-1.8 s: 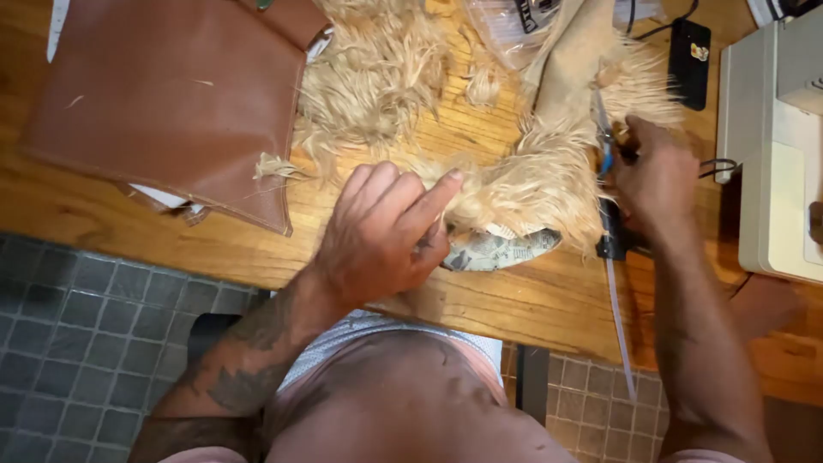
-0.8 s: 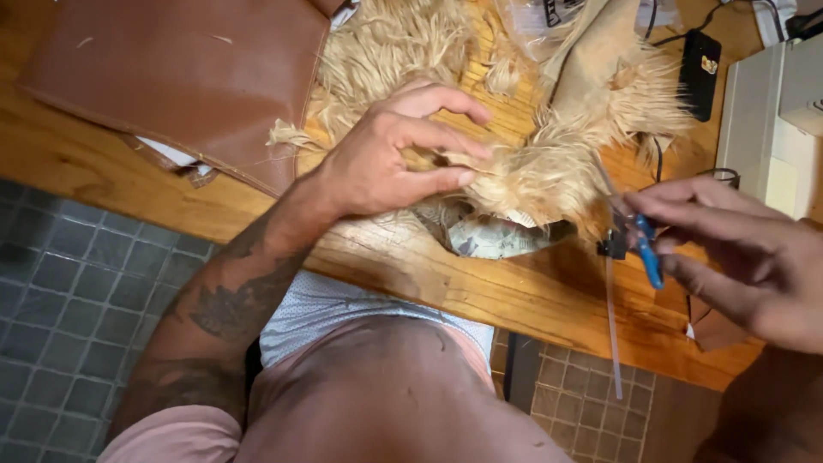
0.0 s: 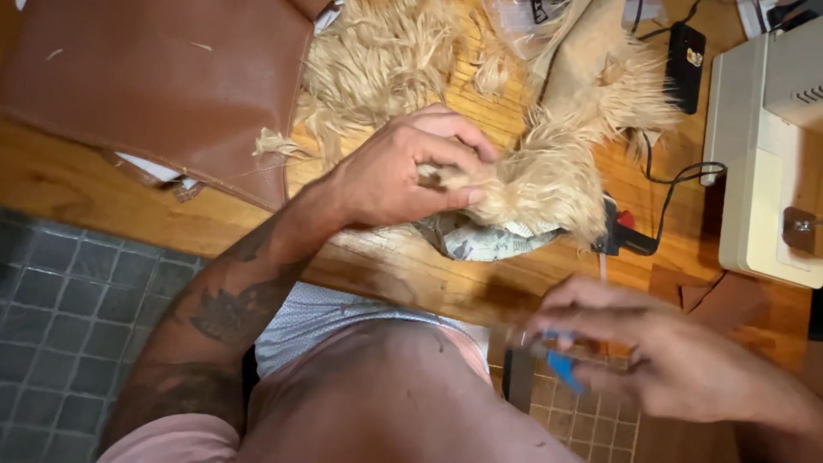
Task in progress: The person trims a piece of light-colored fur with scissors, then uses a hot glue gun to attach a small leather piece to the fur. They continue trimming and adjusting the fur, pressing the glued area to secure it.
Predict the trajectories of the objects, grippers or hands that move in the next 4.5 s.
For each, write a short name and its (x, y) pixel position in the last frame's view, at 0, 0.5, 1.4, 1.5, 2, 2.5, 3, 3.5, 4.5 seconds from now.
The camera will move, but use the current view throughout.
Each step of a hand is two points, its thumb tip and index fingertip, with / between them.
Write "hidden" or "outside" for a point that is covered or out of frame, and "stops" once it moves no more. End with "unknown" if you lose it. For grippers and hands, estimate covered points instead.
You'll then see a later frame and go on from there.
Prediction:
blue-handled scissors: (543, 350) (564, 212) (504, 194) (505, 193) (505, 182) (501, 184) (490, 179) (484, 184) (590, 151)
fur-covered newspaper form: (527, 195) (511, 190) (476, 203) (473, 206) (473, 205) (469, 203) (462, 204) (459, 204) (501, 184)
left hand: (479, 197)/(483, 184) (476, 189)/(467, 176) (463, 158)/(454, 151) (464, 152)/(449, 146) (464, 147)/(457, 140) (462, 144)/(455, 140) (467, 150)/(459, 147) (471, 143)/(466, 138) (460, 219)/(438, 183)
right hand: (570, 381)/(519, 331) (606, 264)/(589, 186) (554, 243)/(521, 184) (555, 234)/(520, 177) (555, 214)/(510, 161) (554, 209)/(498, 165) (539, 217)/(496, 156) (522, 211)/(492, 169) (611, 183)/(601, 149)

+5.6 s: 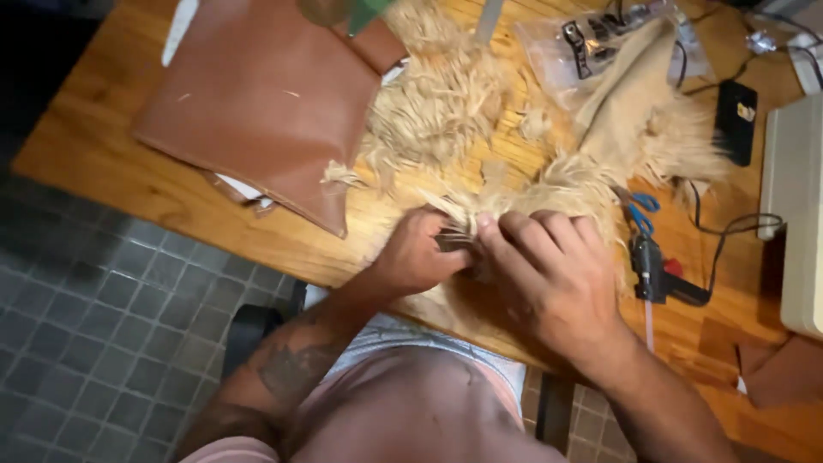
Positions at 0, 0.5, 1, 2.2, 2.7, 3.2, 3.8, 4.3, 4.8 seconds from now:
blue-handled scissors: (631, 205) (631, 205) (631, 205) (631, 205) (631, 205) (631, 205) (631, 205) (630, 198) (617, 197)
fur-covered newspaper form: (527, 221) (519, 220) (525, 231) (542, 227) stops
left hand: (477, 249)/(453, 253) (492, 290)/(455, 272) (505, 256)/(504, 215) (491, 272)/(493, 250) (497, 297)/(510, 239) (496, 272)/(497, 248) stops
right hand: (483, 262)/(480, 219) (487, 249)/(496, 240) (507, 231)/(505, 235) (509, 277)/(527, 238) (504, 280)/(504, 260) (514, 279)/(518, 278) (511, 247)/(516, 236) (653, 218)/(651, 202) (636, 215)/(631, 178)

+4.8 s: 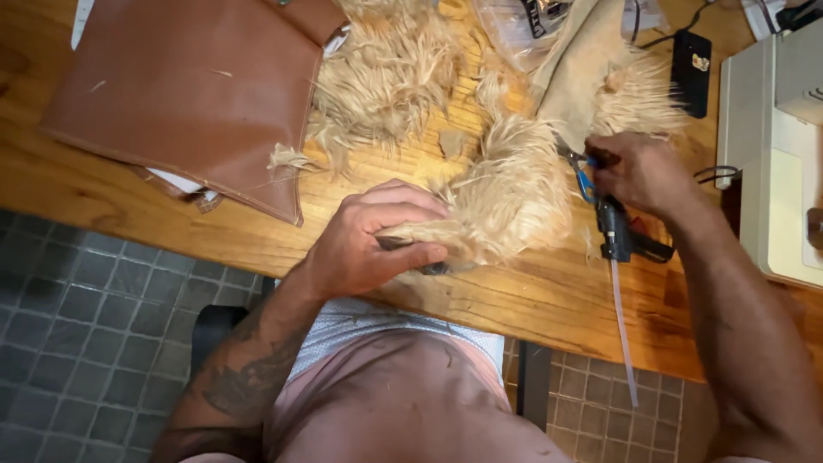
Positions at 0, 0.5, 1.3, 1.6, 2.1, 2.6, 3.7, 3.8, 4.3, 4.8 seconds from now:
blue-handled scissors: (577, 162) (581, 160) (595, 161) (609, 162) (675, 189) (496, 227) (488, 239) (489, 238) (480, 237) (496, 225)
fur-covered newspaper form: (495, 206) (492, 204) (484, 199) (486, 202) (488, 203) (480, 204) (475, 208) stops
right hand: (596, 179)/(590, 142) (594, 182)/(589, 147) (619, 175)/(604, 146) (646, 191)/(627, 170) (691, 231)/(691, 185) (531, 263)/(492, 209) (527, 262)/(485, 225) (531, 256)/(491, 230) (522, 260)/(480, 226) (538, 258)/(500, 213)

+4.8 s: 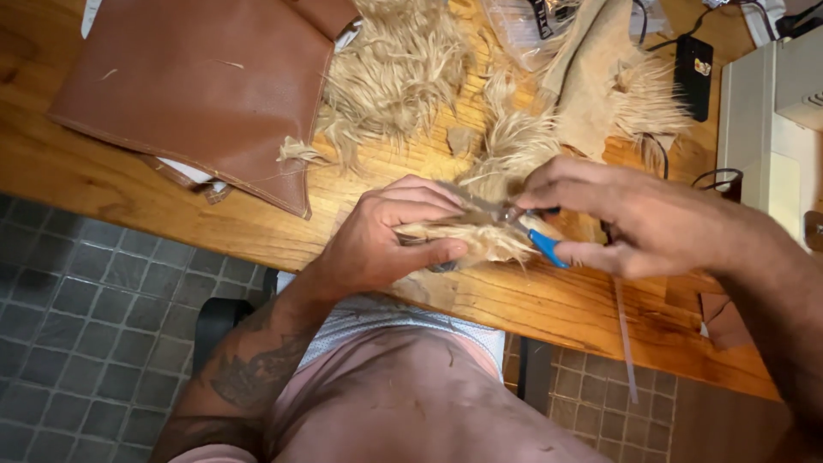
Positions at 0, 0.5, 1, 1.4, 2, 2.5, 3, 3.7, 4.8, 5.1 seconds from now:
blue-handled scissors: (514, 219) (511, 230) (505, 230) (509, 228) (502, 230) (496, 217) (652, 131) (655, 158) (654, 168) (654, 168)
fur-covered newspaper form: (495, 203) (498, 202) (496, 198) (494, 198) (493, 200) (492, 199) (504, 197) (509, 197) (468, 205) (515, 141)
left hand: (468, 255)/(475, 218) (467, 261)/(464, 229) (464, 251)/(469, 218) (464, 252)/(466, 224) (466, 256)/(468, 232) (466, 260)/(474, 216) (466, 240)/(470, 212) (442, 204)/(434, 138) (441, 248)/(429, 218) (498, 236)/(481, 219)
right hand: (557, 251)/(518, 207) (566, 255)/(514, 222) (567, 252)/(504, 224) (551, 247)/(507, 226) (556, 242)/(501, 226) (541, 235)/(489, 211) (657, 172)/(666, 131) (627, 162)/(632, 135) (494, 202)/(484, 175) (555, 221)/(562, 193)

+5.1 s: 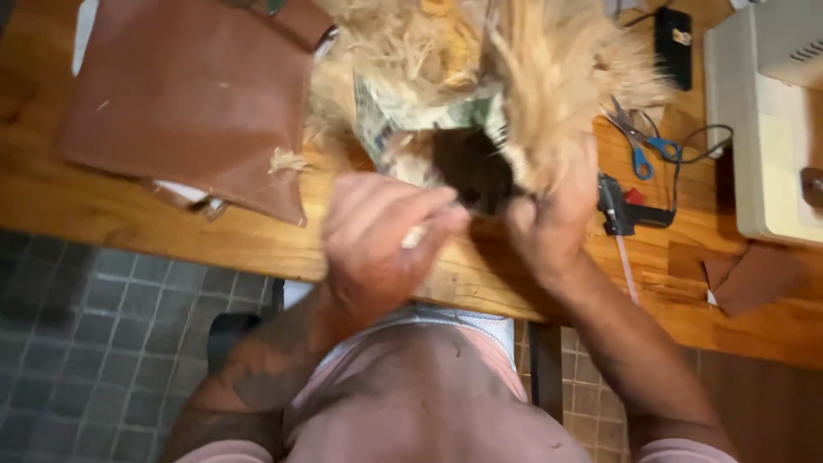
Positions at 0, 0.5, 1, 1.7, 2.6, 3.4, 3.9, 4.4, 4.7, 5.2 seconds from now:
fur-covered newspaper form: (482, 122) (476, 191) (451, 246) (432, 259) (465, 268) (477, 263) (478, 257) (485, 248) (476, 253) (470, 252)
left hand: (469, 214)/(454, 201) (406, 173)/(395, 175) (423, 210)/(421, 173) (362, 180)/(391, 164) (426, 184)/(446, 199) (450, 216)/(434, 178) (464, 183)/(460, 173) (456, 180)/(448, 166) (456, 187)/(449, 171) (454, 188)/(447, 175)
right hand: (536, 198)/(538, 169) (398, 284)/(393, 244) (433, 187)/(473, 151) (499, 192)/(521, 213) (467, 197)/(453, 174) (483, 169)/(481, 162) (521, 146)/(518, 141) (656, 212)/(654, 207) (663, 157)/(656, 131) (639, 163)/(641, 122)

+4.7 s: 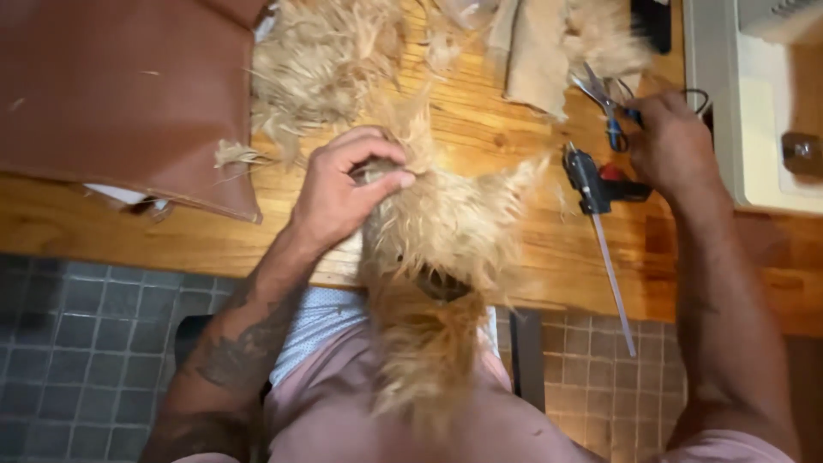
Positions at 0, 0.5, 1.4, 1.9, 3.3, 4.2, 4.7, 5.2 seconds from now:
blue-handled scissors: (610, 107) (606, 110) (616, 88) (490, 161) (492, 159) (525, 185) (497, 160) (463, 164)
fur-covered newspaper form: (437, 247) (431, 247) (423, 249) (417, 253) stops
left hand: (413, 178)/(405, 161) (412, 179)/(403, 166) (418, 185)/(412, 179) (407, 172)/(406, 170) (414, 191)/(406, 185) (395, 159)/(399, 171) (409, 178)/(404, 185) (404, 177)/(400, 177)
right hand: (639, 134)/(632, 106) (614, 141)/(616, 97) (637, 129)/(622, 76) (559, 180)/(501, 143) (554, 180)/(510, 144) (590, 205)/(528, 182) (594, 168)/(513, 144) (539, 165)/(475, 157)

